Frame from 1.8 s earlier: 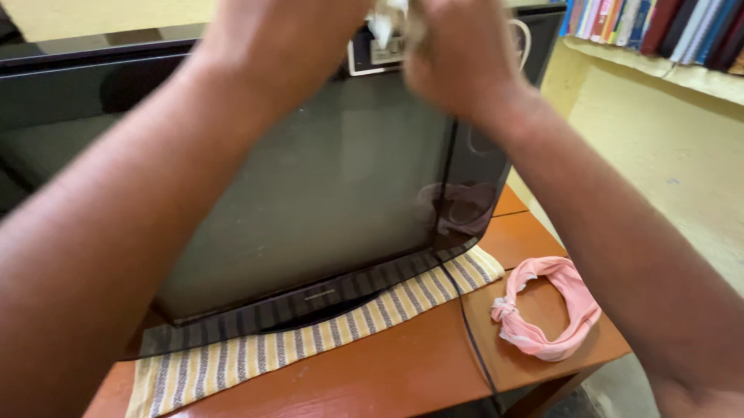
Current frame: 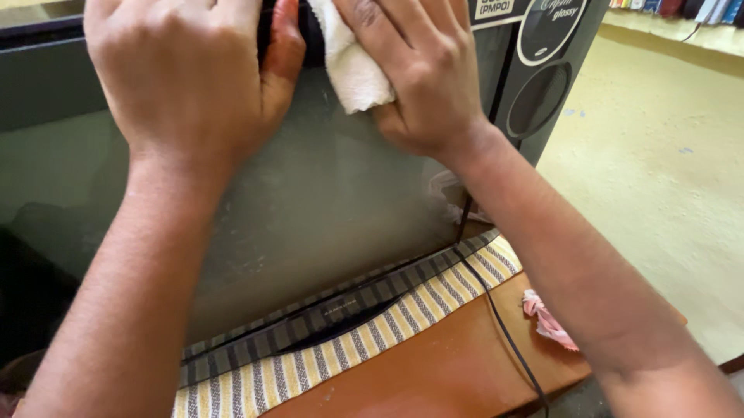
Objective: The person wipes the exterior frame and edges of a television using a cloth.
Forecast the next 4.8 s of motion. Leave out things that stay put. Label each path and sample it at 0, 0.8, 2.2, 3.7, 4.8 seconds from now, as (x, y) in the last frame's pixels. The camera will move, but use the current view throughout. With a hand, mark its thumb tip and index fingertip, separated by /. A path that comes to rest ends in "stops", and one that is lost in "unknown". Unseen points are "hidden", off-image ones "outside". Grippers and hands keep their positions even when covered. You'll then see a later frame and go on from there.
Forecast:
white cleaning cloth: (352, 60) (463, 31) (417, 22) outside outside
right hand: (362, 60)/outside (471, 33)/outside outside outside outside

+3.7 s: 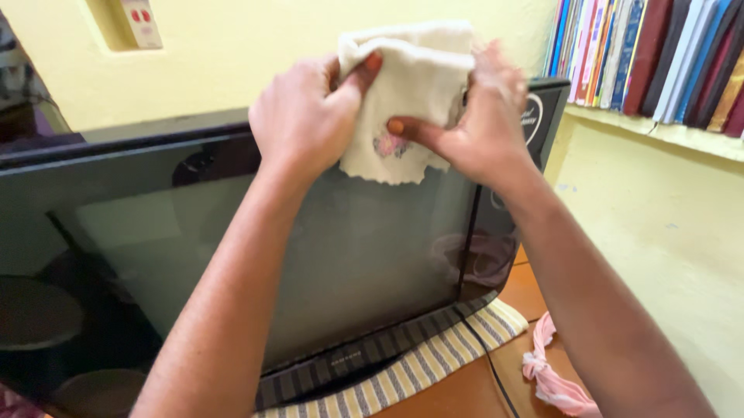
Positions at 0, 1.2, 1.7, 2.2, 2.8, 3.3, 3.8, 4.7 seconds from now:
white cleaning cloth: (403, 102) (455, 110) (478, 95) (494, 85) (510, 68) (513, 68) (491, 69) (449, 78)
left hand: (378, 57)/(361, 76) (414, 115)/(388, 97) unknown
right hand: (403, 116)/(419, 81) (456, 108)/(451, 92) unknown

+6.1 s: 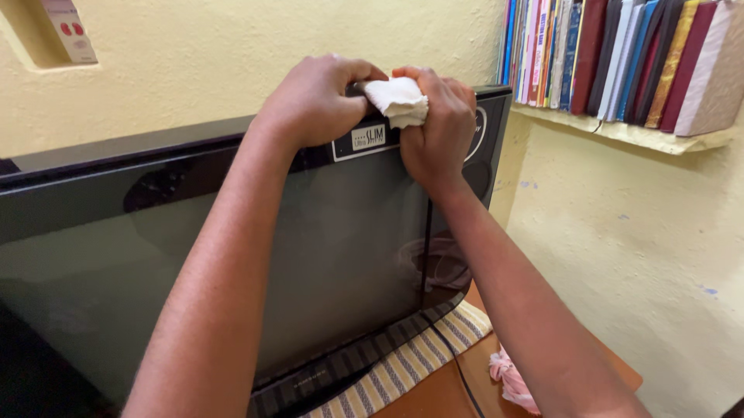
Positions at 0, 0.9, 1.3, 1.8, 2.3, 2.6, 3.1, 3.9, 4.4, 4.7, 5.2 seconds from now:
white cleaning cloth: (398, 100) (396, 107) (111, 191) outside outside outside outside outside outside outside outside
left hand: (361, 102)/(381, 76) outside outside outside outside outside outside outside outside outside outside
right hand: (405, 98)/(399, 74) (400, 93)/(392, 92) (104, 194)/(103, 141) outside outside outside outside outside outside outside outside

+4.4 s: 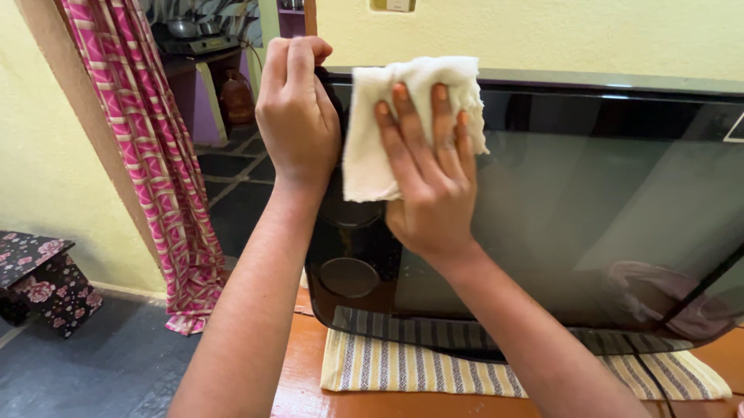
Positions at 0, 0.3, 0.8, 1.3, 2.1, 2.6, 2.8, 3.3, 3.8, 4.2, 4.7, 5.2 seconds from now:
white cleaning cloth: (407, 118) (387, 123) (429, 127) (429, 129) (428, 133) (430, 135) (429, 136) (437, 145) (440, 149) (439, 153) (437, 164) (465, 244)
left hand: (305, 66)/(319, 46) (309, 65)/(319, 51) (302, 65)/(318, 50) (302, 64)/(316, 54) (301, 64)/(317, 57) (299, 65)/(317, 55) (295, 67)/(315, 56) (297, 70)/(315, 59) (301, 65)/(315, 51) (298, 64)/(314, 50) (296, 69)/(312, 49) (436, 271)/(456, 251)
right hand: (406, 159)/(376, 104) (398, 164)/(360, 113) (432, 166)/(406, 117) (435, 165)/(405, 120) (436, 172)/(403, 124) (438, 173)/(405, 129) (439, 177)/(405, 130) (441, 181)/(412, 140) (441, 183)/(412, 142) (438, 186)/(411, 146) (443, 201)/(414, 157) (454, 277)/(443, 250)

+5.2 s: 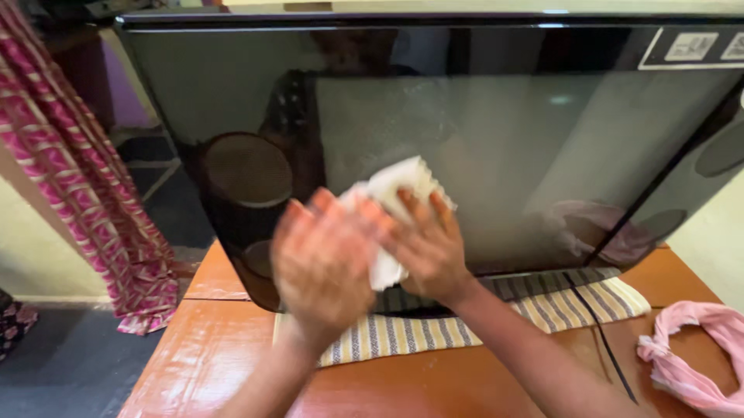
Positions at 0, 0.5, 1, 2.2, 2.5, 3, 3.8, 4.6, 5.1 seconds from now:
white cleaning cloth: (395, 209) (427, 280) (445, 284) (462, 279) (465, 276) (469, 280) (477, 283) (510, 275) (510, 279)
left hand: (357, 244)/(372, 220) (426, 315)/(444, 283) (439, 313)/(462, 284) (446, 291)/(454, 283) (444, 291)/(463, 266) (446, 296)/(460, 273) (451, 303)/(468, 279) (490, 292)/(496, 271) (492, 291)/(505, 270)
right hand: (387, 245)/(372, 219) (440, 319)/(432, 309) (453, 317)/(443, 308) (468, 303)/(459, 294) (470, 305)/(460, 296) (473, 303)/(466, 298) (478, 310)/(475, 296) (515, 292)/(512, 286) (503, 301)/(501, 289)

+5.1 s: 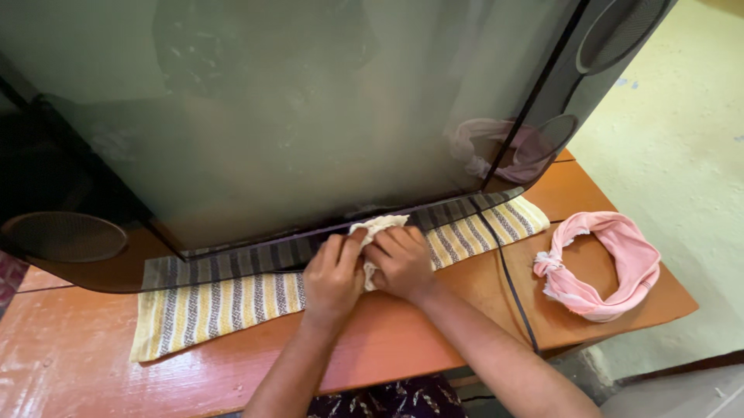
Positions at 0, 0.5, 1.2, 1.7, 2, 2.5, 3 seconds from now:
white cleaning cloth: (373, 236) (380, 236) (417, 225) (415, 221) (420, 229) (450, 209) (452, 216)
left hand: (355, 253)/(362, 228) (365, 251)/(364, 231) (400, 243)/(403, 223) (395, 243)/(403, 217) (402, 251)/(409, 230) (422, 238)/(436, 213) (428, 235)/(442, 215)
right hand: (371, 260)/(366, 248) (384, 250)/(381, 242) (419, 240)/(417, 229) (420, 245)/(413, 225) (426, 247)/(418, 235) (451, 213)/(455, 202) (456, 214)/(464, 211)

